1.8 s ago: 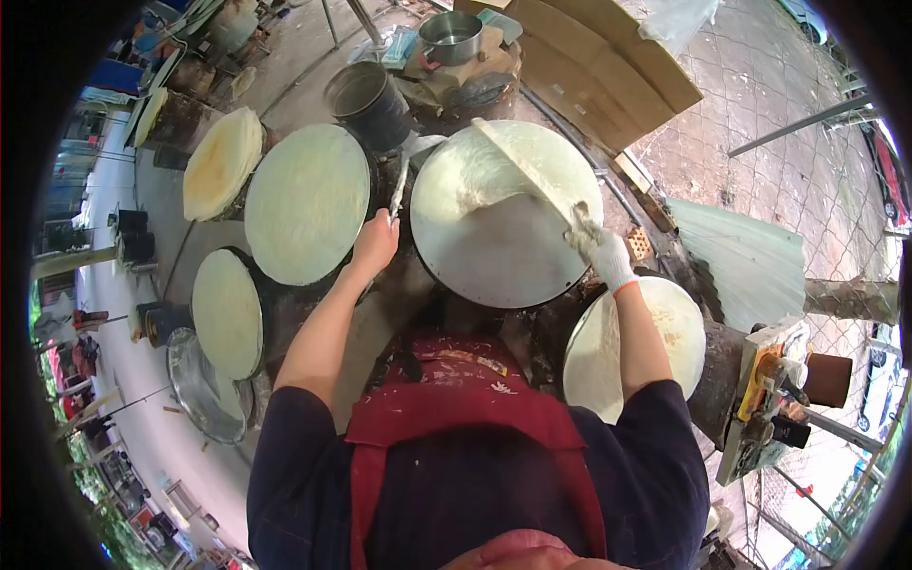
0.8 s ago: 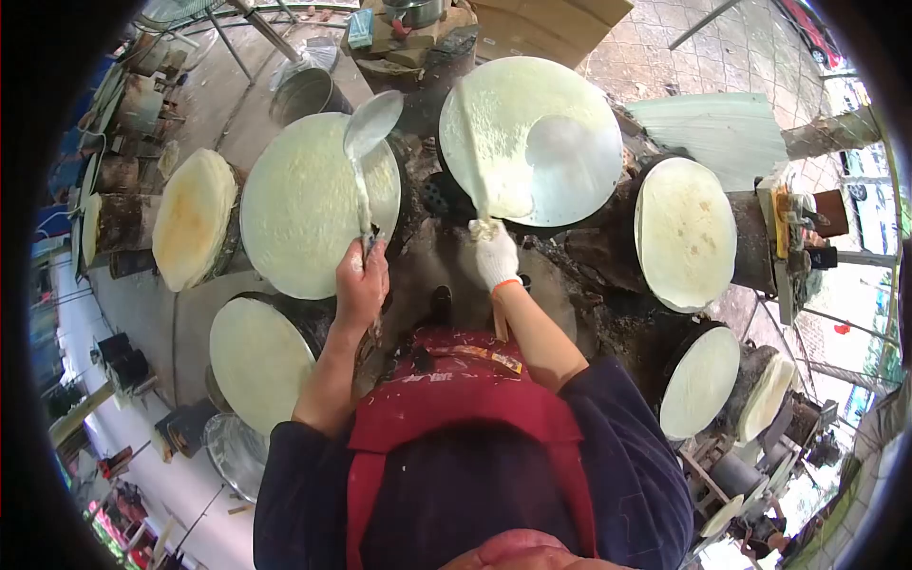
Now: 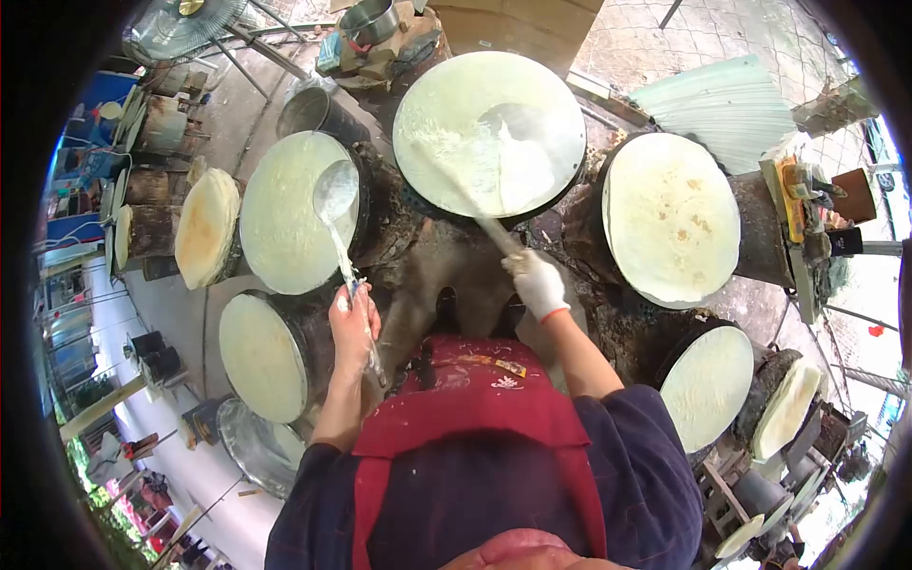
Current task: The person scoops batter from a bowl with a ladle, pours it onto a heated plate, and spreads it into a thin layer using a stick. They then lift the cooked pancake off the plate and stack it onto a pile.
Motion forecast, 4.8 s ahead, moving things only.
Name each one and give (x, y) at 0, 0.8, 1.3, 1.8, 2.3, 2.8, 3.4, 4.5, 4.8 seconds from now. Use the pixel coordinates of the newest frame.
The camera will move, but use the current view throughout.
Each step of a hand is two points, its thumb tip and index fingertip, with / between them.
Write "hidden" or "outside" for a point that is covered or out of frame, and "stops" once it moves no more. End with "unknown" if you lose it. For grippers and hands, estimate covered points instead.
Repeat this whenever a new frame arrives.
metal ladle: (343, 256) (376, 251) (402, 228) (415, 176) (438, 171) (388, 168) (637, 189) (697, 187) (755, 265)
flat wooden spreading stick: (489, 225) (550, 104) (569, 193) (564, 175) (484, 226) (502, 209) (737, 304) (844, 461) (842, 428)
large thin round pancake: (673, 218) (673, 218) (673, 218) (673, 218) (673, 218) (673, 218) (666, 218) (765, 443) (789, 408)
left hand: (360, 283)/(370, 289) (393, 280)/(400, 288) (417, 258)/(424, 270) (427, 194)/(431, 207) (446, 180)/(447, 190) (365, 177)/(359, 181) (599, 180)/(623, 199) (671, 171)/(688, 200) (745, 256)/(750, 276)
right hand: (512, 258)/(520, 261) (555, 119)/(567, 107) (572, 226)/(571, 212) (572, 205)/(568, 195) (480, 259)/(491, 247) (486, 241)/(490, 233) (712, 303)/(727, 308) (827, 465)/(832, 460) (833, 447)/(838, 443)

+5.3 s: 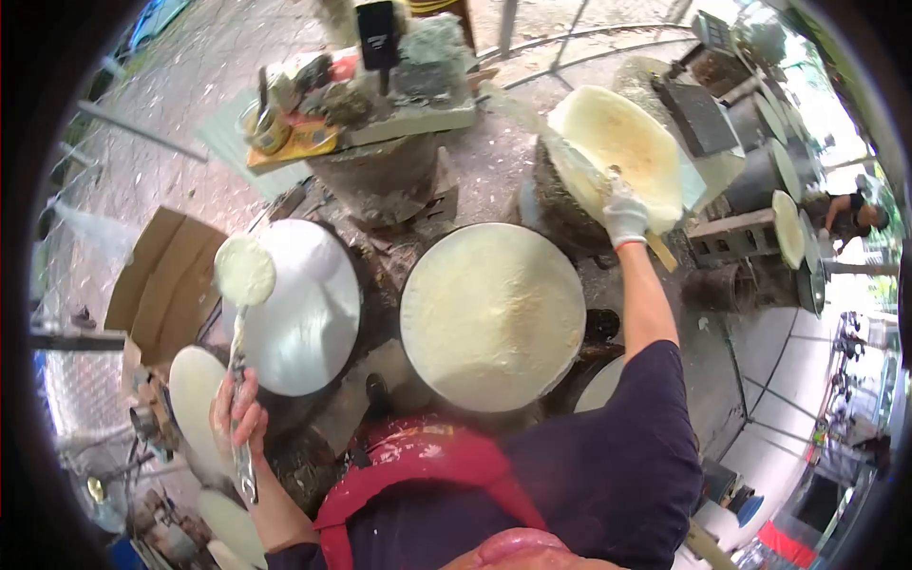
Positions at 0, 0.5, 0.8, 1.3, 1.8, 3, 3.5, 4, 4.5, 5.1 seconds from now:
metal ladle: (237, 353) (288, 307) (239, 300) (191, 359) (200, 400) (220, 405) (240, 407) (225, 443) (214, 476) (233, 481)
flat wooden spreading stick: (584, 171) (418, 279) (322, 320) (325, 323) (303, 306) (285, 314) (295, 331) (264, 412) (296, 400) (344, 359)
left hand: (221, 378)/(246, 372) (299, 324)/(294, 325) (248, 327)/(237, 321) (206, 388)/(208, 388) (215, 418)/(218, 424) (235, 420)/(236, 424) (251, 431)/(246, 434) (239, 471)/(239, 470) (233, 496)/(236, 499) (257, 495)/(262, 499)
right hand: (612, 192)/(613, 172) (437, 333)/(437, 314) (336, 366)/(344, 348) (333, 355)/(336, 340) (321, 333)/(320, 318) (310, 316)/(306, 306) (325, 331)/(318, 321) (265, 420)/(270, 416) (298, 414)/(305, 417) (354, 377)/(371, 375)

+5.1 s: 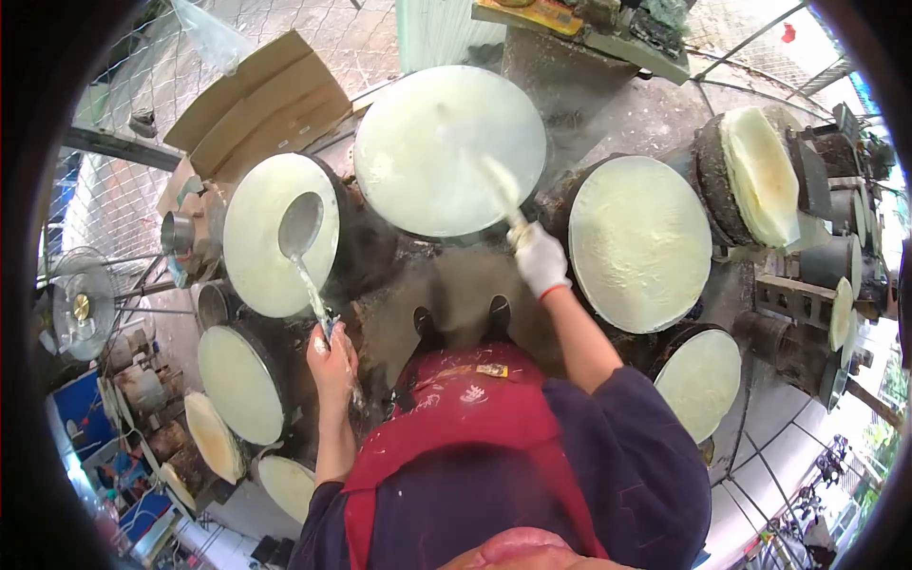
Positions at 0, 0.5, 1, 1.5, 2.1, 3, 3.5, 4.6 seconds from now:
metal ladle: (312, 295) (334, 281) (320, 290) (317, 282) (367, 193) (348, 256) (249, 450) outside
flat wooden spreading stick: (510, 211) (525, 137) (548, 200) (511, 209) (511, 210) (514, 221) (373, 334) (333, 542)
large thin round pancake: (288, 487) (288, 487) (288, 487) (288, 487) (288, 487) (288, 487) (288, 487) (304, 522)
left hand: (338, 324)/(343, 332) (358, 309)/(364, 316) (346, 318)/(350, 324) (340, 308)/(346, 317) (379, 198)/(380, 209) (341, 279)/(348, 285) (257, 457)/(268, 458) outside
right hand: (516, 232)/(528, 239) (540, 172)/(547, 171) (545, 230)/(550, 213) (522, 230)/(517, 225) (530, 233)/(522, 224) (520, 238)/(514, 233) (413, 358)/(407, 333) (304, 525)/(303, 532)

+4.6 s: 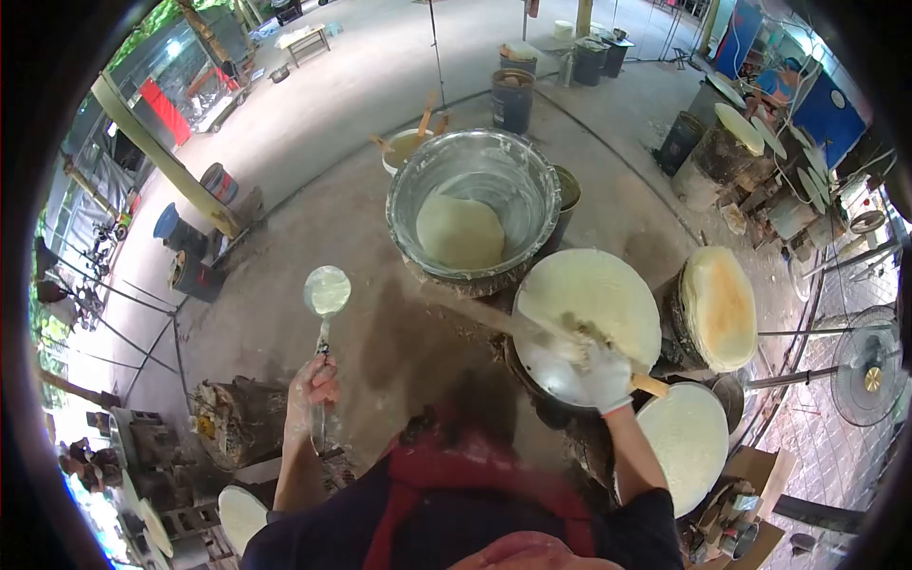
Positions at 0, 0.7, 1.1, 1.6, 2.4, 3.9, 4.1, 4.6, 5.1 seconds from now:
metal ladle: (323, 343) (397, 253) (457, 259) (423, 257) (473, 216) (415, 115) (450, 110) (590, 287) (607, 292)
flat wooden spreading stick: (534, 335) (805, 237) (770, 355) (775, 356) (467, 247) (458, 262) (505, 312) (592, 426) (590, 394)
large thin round pancake: (587, 313) (721, 222) (724, 302) (721, 309) stops
left hand: (316, 357)/(328, 362) (383, 264)/(394, 269) (436, 270)/(453, 275) (403, 284)/(407, 276) (461, 219)/(459, 222) (420, 109)/(420, 121) (445, 122)/(438, 137) (583, 281)/(581, 301) (588, 312)/(586, 304)
right hand: (583, 360)/(586, 341) (785, 222)/(787, 216) (755, 347)/(758, 346) (748, 351)/(750, 360) (462, 249)/(457, 254) (420, 285)/(445, 285) (457, 332)/(484, 334) (562, 448)/(575, 443) (571, 405)/(581, 402)

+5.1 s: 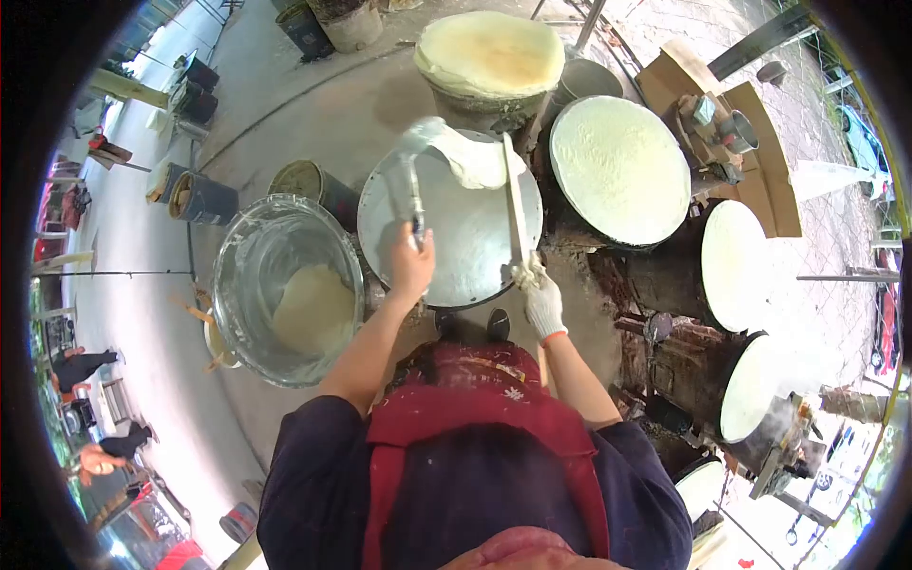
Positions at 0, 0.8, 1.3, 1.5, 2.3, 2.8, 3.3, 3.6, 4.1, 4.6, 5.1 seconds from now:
metal ladle: (415, 199) (316, 249) (324, 288) (330, 298) (343, 309) (362, 281) (389, 330) (280, 373) (293, 400) (352, 395) (369, 385)
flat wooden spreading stick: (522, 242) (468, 216) (459, 210) (493, 172) (471, 180) (458, 209) (472, 284) (414, 301) (477, 279) (519, 242) (506, 177)
left hand: (430, 230)/(420, 229) (330, 286)/(334, 291) (346, 312)/(349, 324) (352, 321)/(358, 331) (362, 327)/(355, 329) (372, 310)/(362, 311) (390, 362)/(388, 362) (300, 393)/(307, 395) (313, 412)/(323, 416) (373, 405)/(382, 409) (394, 401)/(402, 402)
right hand: (526, 269)/(527, 254) (471, 250)/(473, 249) (489, 237)/(486, 224) (518, 203)/(516, 199) (501, 184)/(486, 177) (493, 201)/(480, 199) (480, 309)/(472, 304) (410, 319)/(423, 318) (490, 310)/(500, 312) (536, 271)/(541, 269) (516, 188)/(532, 180)

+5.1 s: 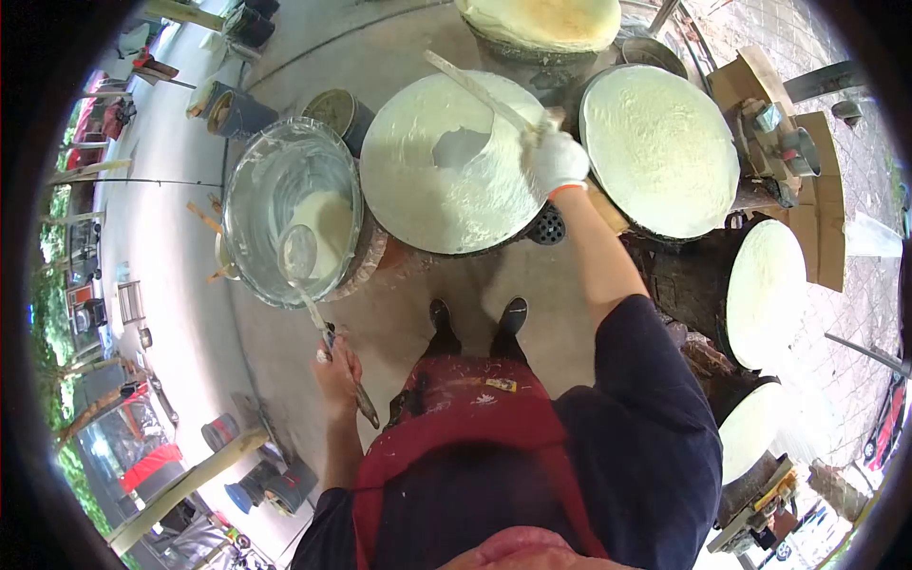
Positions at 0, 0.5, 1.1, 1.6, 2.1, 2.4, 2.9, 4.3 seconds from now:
metal ladle: (316, 313) (341, 281) (383, 154) (358, 205) (330, 184) (402, 286) (603, 568) (723, 552)
flat wooden spreading stick: (520, 125) (523, 215) (517, 225) (466, 256) (413, 260) (462, 388) (547, 541) outside
large thin round pancake: hidden hidden (646, 527) (646, 527) (646, 527) (646, 527) (646, 527) (649, 552)
left hand: (337, 335)/(346, 339) (359, 301)/(363, 314) (390, 170)/(389, 184) (369, 218)/(368, 229) (305, 200)/(325, 204) (371, 271)/(382, 304) (598, 560)/outside (730, 547)/(717, 553)
right hand: (529, 139)/(550, 134) (537, 261)/(536, 246) (523, 256)/(528, 238) (451, 282)/(467, 270) (408, 307)/(421, 296) (457, 403)/(473, 392) (518, 543)/(530, 544) outside

